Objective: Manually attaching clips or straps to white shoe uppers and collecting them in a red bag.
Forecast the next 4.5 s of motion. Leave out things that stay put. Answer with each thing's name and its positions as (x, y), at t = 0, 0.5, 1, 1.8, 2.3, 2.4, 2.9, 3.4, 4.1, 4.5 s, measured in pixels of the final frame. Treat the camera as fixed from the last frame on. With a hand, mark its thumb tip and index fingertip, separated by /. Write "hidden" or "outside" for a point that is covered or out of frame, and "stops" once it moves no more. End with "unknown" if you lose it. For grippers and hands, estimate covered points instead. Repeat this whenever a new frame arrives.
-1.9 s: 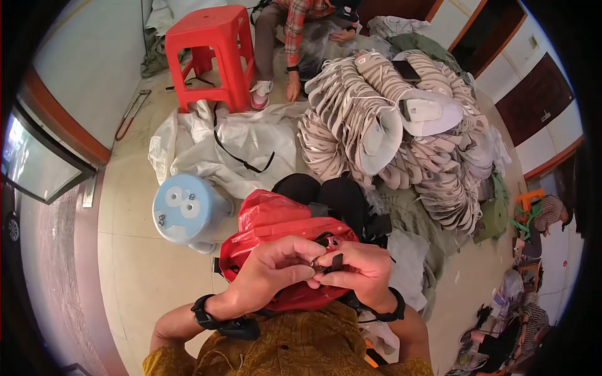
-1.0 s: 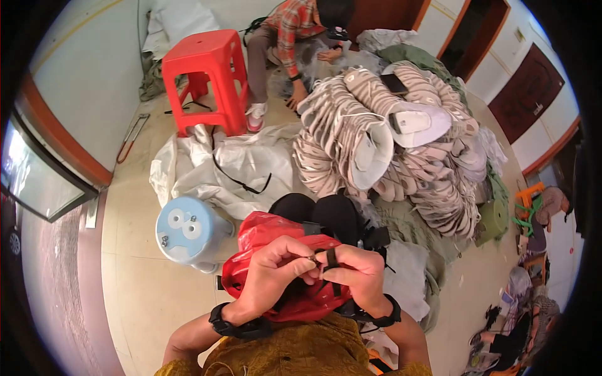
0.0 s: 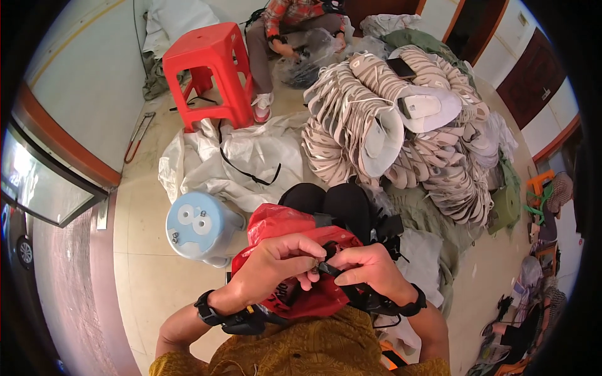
black strap with metal buckle: (328, 269) (323, 273) (328, 264) (305, 257) (324, 260) (326, 260) hidden hidden hidden hidden
left hand: (312, 260)/(320, 255) (307, 266)/(319, 260) (311, 255)/(321, 248) (293, 253)/(301, 248) (316, 261)/(326, 251) (318, 261)/(328, 250) (321, 262)/(334, 252) (342, 262)/(353, 245) (332, 262)/(335, 241) (329, 268)/(332, 244)
right hand: (337, 280)/(328, 266) (333, 281)/(320, 272) (335, 273)/(323, 263) (319, 269)/(307, 259) (330, 272)/(328, 267) (332, 273)/(332, 267) (343, 272)/(337, 266) (351, 273)/(347, 266) (346, 276)/(339, 271) (346, 278)/(345, 278)

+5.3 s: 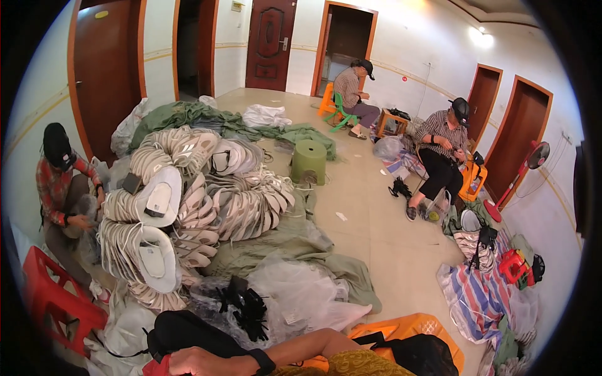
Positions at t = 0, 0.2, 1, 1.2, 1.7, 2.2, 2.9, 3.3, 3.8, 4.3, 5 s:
red plastic bag: (158, 368) (158, 368) (158, 368) (158, 368) (158, 368) (158, 368) (172, 375) outside outside outside outside
orange plastic chair: (404, 334) (404, 334) (404, 334) (404, 334) (404, 334) (404, 334) (399, 348) (393, 350) (392, 345) (381, 355) (388, 353)
right hand: outside outside outside outside outside (281, 336)/(278, 334) outside/(294, 375) outside outside/(286, 375) outside outside

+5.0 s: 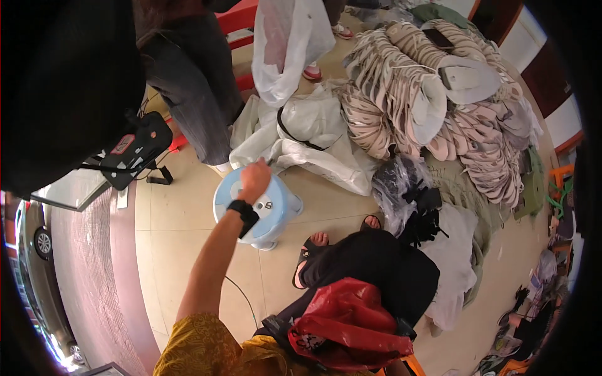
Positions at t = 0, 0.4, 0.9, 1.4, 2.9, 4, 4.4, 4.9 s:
black strap with metal buckle: (269, 163) (239, 164) (249, 194) (250, 202) outside outside outside outside
small round blue stool: (252, 205) (256, 209) (270, 228) (274, 233) (262, 233) stops
orange plastic chair: (412, 367) (421, 371) outside outside stops
left hand: (267, 170)/(261, 167) (240, 168)/(237, 167) (250, 198)/(246, 196) (251, 206)/(250, 204) outside/(362, 374) outside/(351, 375) outside outside
right hand: (341, 297)/(340, 294) (357, 282)/(357, 279) (378, 275)/(378, 273) (421, 301)/(422, 297) outside outside outside outside

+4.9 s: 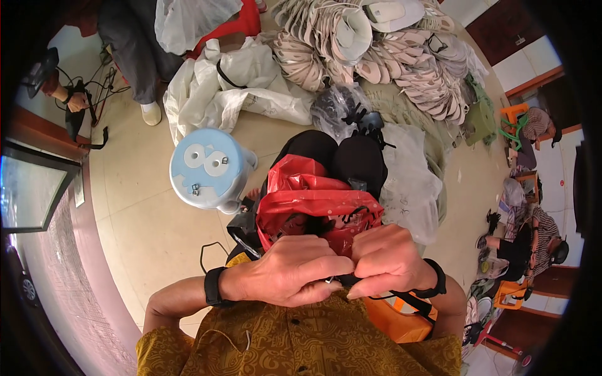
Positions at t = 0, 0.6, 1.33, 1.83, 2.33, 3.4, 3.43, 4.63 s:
black strap with metal buckle: (344, 280) (347, 264) (345, 263) (342, 264) (344, 267) (344, 263) (344, 263) (343, 256)
left hand: (334, 283)/(345, 269) (321, 265)/(341, 246) (328, 264)/(342, 249) (327, 265)/(336, 251) (330, 267)/(336, 253) (326, 260)/(335, 247) (326, 259)/(335, 247) (330, 253)/(335, 238)
right hand: (350, 296)/(373, 277) (346, 285)/(365, 268) (348, 285)/(368, 267) (343, 285)/(362, 269) (343, 287)/(364, 270) (342, 282)/(360, 268) (342, 282)/(360, 268) (343, 277)/(363, 264)

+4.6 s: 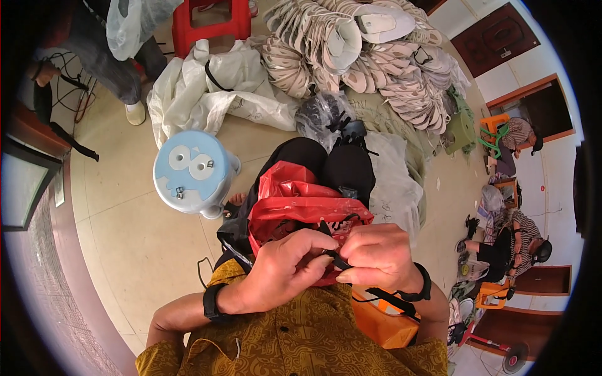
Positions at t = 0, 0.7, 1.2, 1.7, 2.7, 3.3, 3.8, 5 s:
black strap with metal buckle: (339, 260) (333, 265) (333, 268) (337, 266) (328, 279) (298, 273) hidden (330, 225)
left hand: (325, 258)/(330, 242) (324, 266)/(328, 249) (322, 267)/(329, 252) (327, 264)/(332, 248) (319, 275)/(331, 266) (303, 264)/(307, 259) (289, 241)/(302, 232) (328, 229)/(343, 196)
right hand: (339, 281)/(358, 267) (333, 287)/(352, 275) (331, 289)/(355, 279) (333, 288)/(351, 283) (330, 289)/(336, 278) (314, 269)/(324, 264) (309, 254)/(314, 247) (341, 225)/(339, 213)

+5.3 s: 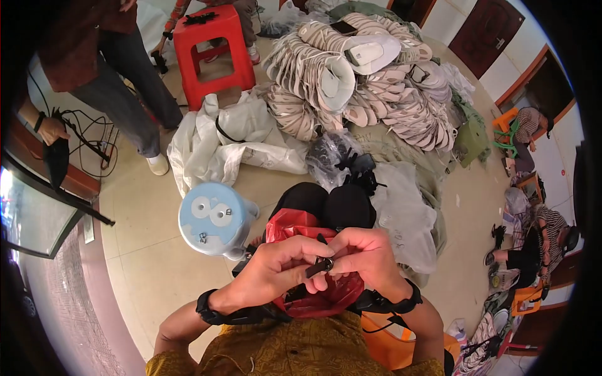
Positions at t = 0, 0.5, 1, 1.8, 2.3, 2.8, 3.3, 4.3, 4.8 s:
black strap with metal buckle: (321, 266) (321, 262) (331, 269) (333, 297) (336, 292) (335, 297) (333, 288) (348, 280) (336, 278)
left hand: (316, 278)/(328, 251) (320, 267)/(327, 251) (319, 273)/(322, 265) (326, 297)/(333, 291) (326, 294)/(332, 288) (326, 296)/(331, 292) (326, 288)/(329, 284) (338, 280)/(341, 278) (331, 273)/(332, 276)
right hand: (332, 266)/(327, 253) (330, 265)/(329, 251) (337, 276)/(319, 264) (355, 296)/(343, 294) (350, 290)/(345, 285) (347, 298)/(348, 292) (342, 285)/(335, 277) (351, 271)/(346, 268) (343, 270)/(330, 266)

